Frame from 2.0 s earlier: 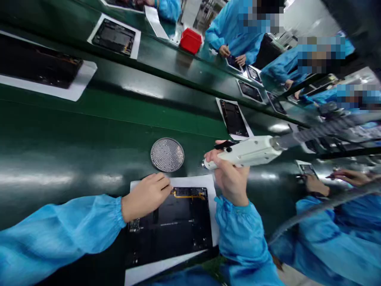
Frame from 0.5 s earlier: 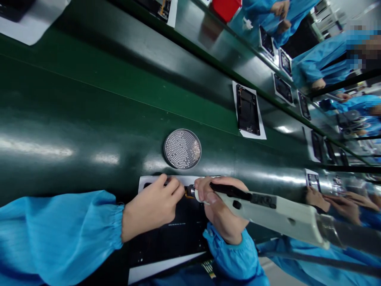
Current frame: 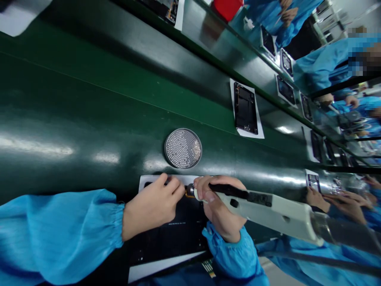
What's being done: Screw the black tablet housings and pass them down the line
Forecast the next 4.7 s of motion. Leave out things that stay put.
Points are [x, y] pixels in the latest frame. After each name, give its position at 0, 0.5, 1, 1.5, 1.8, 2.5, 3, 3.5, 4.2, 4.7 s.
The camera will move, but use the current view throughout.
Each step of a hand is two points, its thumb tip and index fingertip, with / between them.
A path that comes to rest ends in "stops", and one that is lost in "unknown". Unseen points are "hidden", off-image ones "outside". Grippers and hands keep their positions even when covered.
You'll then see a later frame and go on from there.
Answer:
white electric screwdriver: [267, 211] [316, 204] [264, 157] [254, 154] [276, 163] [264, 212] [255, 213] outside outside outside
black tablet housing on white sheet: [245, 109] [245, 109] [245, 109] [245, 109] [245, 109] [245, 109] [245, 109] [245, 109] [245, 109] [203, 89]
left hand: [176, 198]/[171, 196] [177, 199]/[182, 189] [180, 208]/[182, 191] [180, 209]/[183, 191] [180, 207]/[181, 191] [178, 205]/[180, 190] [177, 203]/[177, 193] [163, 182]/[166, 183] outside [193, 111]/[190, 109]
right hand: [206, 190]/[215, 182] [233, 178]/[247, 169] [213, 150]/[224, 142] [210, 149]/[218, 142] [219, 153]/[229, 143] [204, 194]/[212, 182] [199, 196]/[204, 189] [321, 166]/[350, 158] outside [335, 154]/[360, 156]

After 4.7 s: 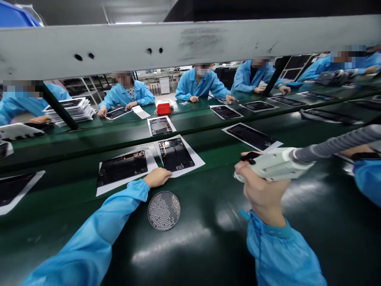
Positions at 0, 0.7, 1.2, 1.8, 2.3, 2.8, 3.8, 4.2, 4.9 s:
white electric screwdriver: [274, 165] [274, 168] [284, 171] [282, 190] [187, 191] [184, 192] [188, 188] [188, 190] [194, 201]
black tablet housing on white sheet: [176, 154] [166, 152] [169, 152] outside [163, 281] [168, 282] outside outside outside
left hand: [173, 173]/[172, 172] [154, 157]/[154, 157] [162, 156]/[162, 156] [154, 261]/[171, 239] [164, 259]/[169, 258] [166, 270]/[170, 271] [172, 253]/[174, 259] [173, 254]/[174, 258] [165, 255]/[170, 261]
right hand: [237, 163]/[247, 157] [236, 164]/[244, 158] [242, 165]/[251, 159] [258, 180]/[269, 174] [170, 199]/[171, 191] [170, 200]/[170, 192] [170, 198]/[174, 190] [170, 199]/[174, 192] [174, 208]/[172, 197]

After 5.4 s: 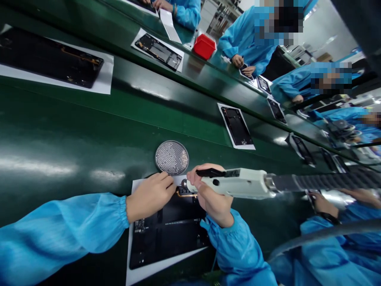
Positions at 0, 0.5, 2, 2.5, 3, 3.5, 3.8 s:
white electric screwdriver: [233, 184] [233, 188] [227, 148] [221, 148] [232, 156] [227, 187] [224, 187]
left hand: [171, 188]/[171, 190] [172, 197]/[169, 197] [174, 205]/[177, 193] [174, 207]/[178, 192] [172, 206]/[174, 197] stops
right hand: [197, 181]/[199, 170] [193, 185]/[195, 175] [193, 151]/[198, 141] [189, 152]/[193, 144] [196, 156]/[201, 146] [188, 187]/[190, 174] [187, 187]/[188, 175]

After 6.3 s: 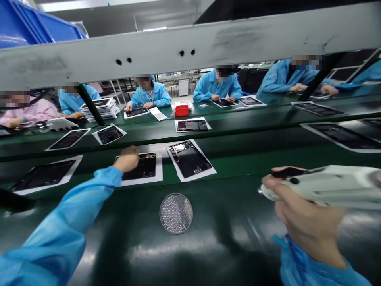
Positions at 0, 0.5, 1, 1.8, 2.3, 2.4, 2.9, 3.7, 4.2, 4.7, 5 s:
white electric screwdriver: [330, 186] [271, 170] outside [209, 198] [203, 204] [203, 204] [203, 204] [225, 218] [225, 219] [227, 224] [222, 224]
black tablet housing on white sheet: [136, 166] [101, 178] stops
black tablet housing on white sheet: [189, 159] [185, 156] [225, 198] outside [183, 285] outside outside [182, 285] outside outside outside
left hand: [146, 158]/[144, 158] [179, 165]/[178, 165] [198, 204]/[197, 195] [177, 257]/[183, 255] [178, 257]/[183, 251] [178, 258]/[183, 255] [178, 261]/[179, 265] [169, 254]/[175, 248] [192, 248]/[193, 253] [195, 252]/[195, 258] [196, 265]/[197, 257]
right hand: [262, 173]/[274, 173] [244, 170]/[247, 164] [326, 174]/[338, 165] [188, 201]/[189, 192] [186, 210]/[186, 201] [187, 210]/[186, 202] [186, 211]/[187, 204] [198, 221]/[197, 209] [198, 224]/[197, 212] [198, 229]/[200, 217] [197, 229]/[197, 217]

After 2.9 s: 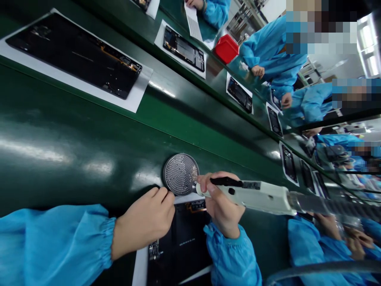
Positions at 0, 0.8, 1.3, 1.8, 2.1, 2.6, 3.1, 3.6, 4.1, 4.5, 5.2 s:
white electric screwdriver: [250, 195] [312, 244] [278, 225] [273, 227] [272, 228] [270, 227] [259, 221] [257, 227] [264, 205] [256, 199] [255, 200]
black tablet housing on white sheet: [180, 243] [193, 256] [186, 248] [182, 244] [179, 242] [179, 241] [177, 241] stops
left hand: [165, 209]/[165, 211] [159, 203]/[164, 198] [180, 202]/[179, 205] [184, 207]/[180, 209] [180, 215]/[180, 207] [180, 215]/[180, 207] [181, 217]/[182, 207] [181, 221]/[186, 205] [181, 222]/[187, 206] stops
right hand: [209, 183]/[214, 178] [242, 213]/[254, 205] [225, 206]/[231, 195] [219, 208]/[223, 197] [218, 208]/[224, 198] [214, 209]/[221, 198] [210, 207]/[215, 196] [208, 210]/[215, 201] [212, 190]/[221, 181] stops

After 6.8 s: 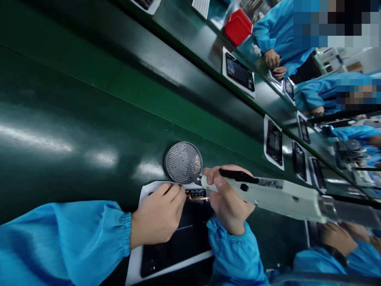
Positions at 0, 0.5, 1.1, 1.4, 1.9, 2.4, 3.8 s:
white electric screwdriver: [268, 193] [261, 192] [289, 214] [278, 214] [261, 193] [258, 192] [264, 218]
right hand: [217, 178]/[226, 169] [214, 177]/[222, 169] [223, 190]/[232, 179] [217, 192]/[226, 181] [214, 177]/[222, 170] [214, 178]/[222, 170] [210, 197]/[216, 188]

